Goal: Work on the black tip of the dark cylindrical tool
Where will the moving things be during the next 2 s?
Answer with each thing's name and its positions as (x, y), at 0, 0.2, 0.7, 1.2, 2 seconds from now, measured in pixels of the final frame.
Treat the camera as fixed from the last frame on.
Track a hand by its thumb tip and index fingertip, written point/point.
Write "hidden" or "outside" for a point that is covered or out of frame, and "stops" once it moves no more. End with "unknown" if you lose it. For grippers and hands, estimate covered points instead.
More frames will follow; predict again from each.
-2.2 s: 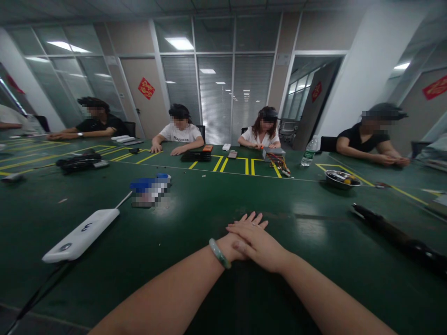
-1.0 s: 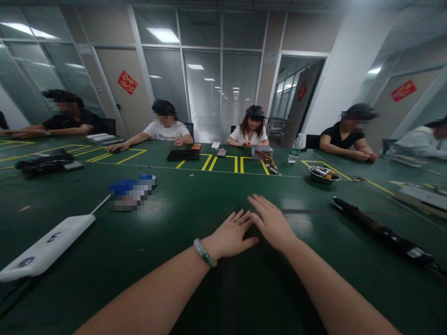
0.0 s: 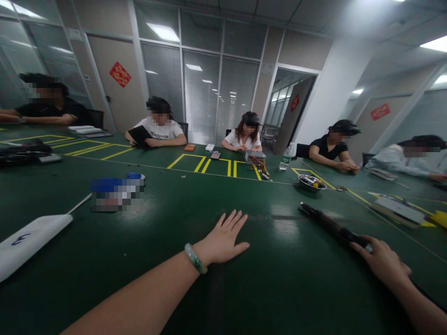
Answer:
dark corded electric screwdriver: (334, 227) (293, 220) (214, 219) (212, 220) (219, 223)
right hand: (356, 242)/(361, 237) (314, 232)/(314, 224) (244, 235)/(245, 216) (274, 228)/(270, 228) (268, 232)/(268, 233)

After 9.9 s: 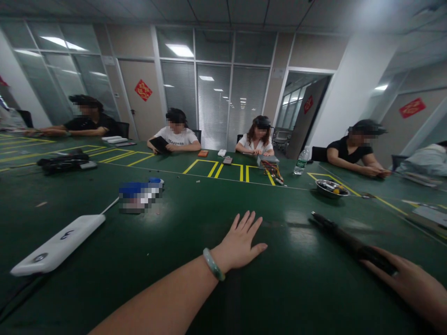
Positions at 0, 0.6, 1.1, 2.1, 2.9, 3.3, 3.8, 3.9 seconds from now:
dark corded electric screwdriver: (287, 242) (219, 231) stops
left hand: (267, 247)/(263, 219) (264, 234)/(264, 212) (264, 246)/(268, 235) (257, 241)/(258, 235) (260, 240)/(262, 236) stops

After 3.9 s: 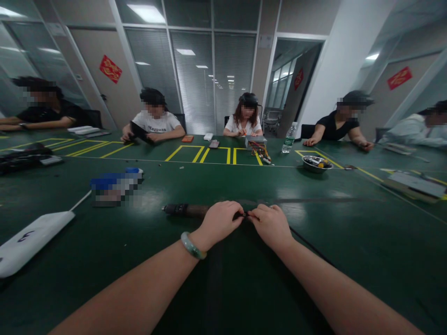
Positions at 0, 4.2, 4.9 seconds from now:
dark corded electric screwdriver: (203, 212) (366, 217) (366, 217)
left hand: (242, 218)/(243, 215) (239, 242)/(253, 218) unknown
right hand: (251, 215)/(250, 217) (211, 254)/(207, 221) unknown

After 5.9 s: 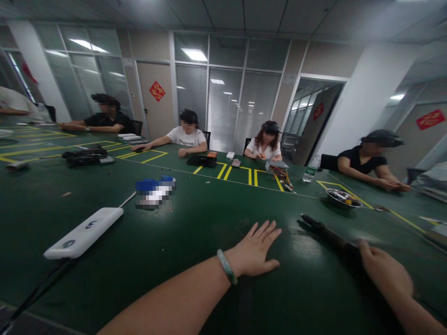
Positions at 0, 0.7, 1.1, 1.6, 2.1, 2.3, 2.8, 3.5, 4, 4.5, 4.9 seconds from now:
dark corded electric screwdriver: (341, 246) (236, 225) (239, 226) (242, 226) (243, 227) (244, 228) (247, 236) (261, 239) (259, 236) (256, 234) (254, 234)
left hand: (282, 267)/(283, 231) (266, 227)/(261, 211) (239, 201)/(232, 194) (182, 188)/(171, 188) (278, 249)/(274, 224) (277, 248)/(275, 229) (274, 254)/(274, 239) (276, 252)/(279, 245) stops
right hand: (365, 243)/(365, 256) (270, 236)/(276, 220) (292, 249)/(292, 244) (291, 248)/(295, 248) (306, 264)/(306, 266) (306, 250)/(305, 255) (306, 243)/(305, 241) (298, 260)/(294, 264) (289, 241)/(284, 241) (287, 247)/(282, 244) (285, 248)/(281, 247)

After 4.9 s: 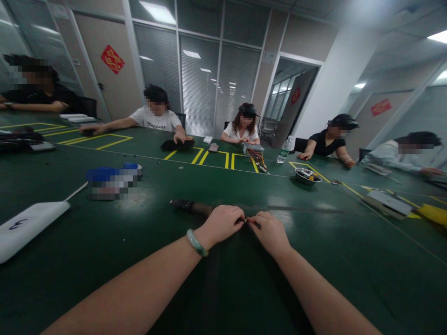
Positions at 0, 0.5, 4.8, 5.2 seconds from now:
dark corded electric screwdriver: (207, 211) (207, 210) (313, 215) (222, 211)
right hand: (251, 222)/(248, 221) (250, 220)/(246, 219) (328, 227)/(328, 217) (241, 219)/(233, 206)

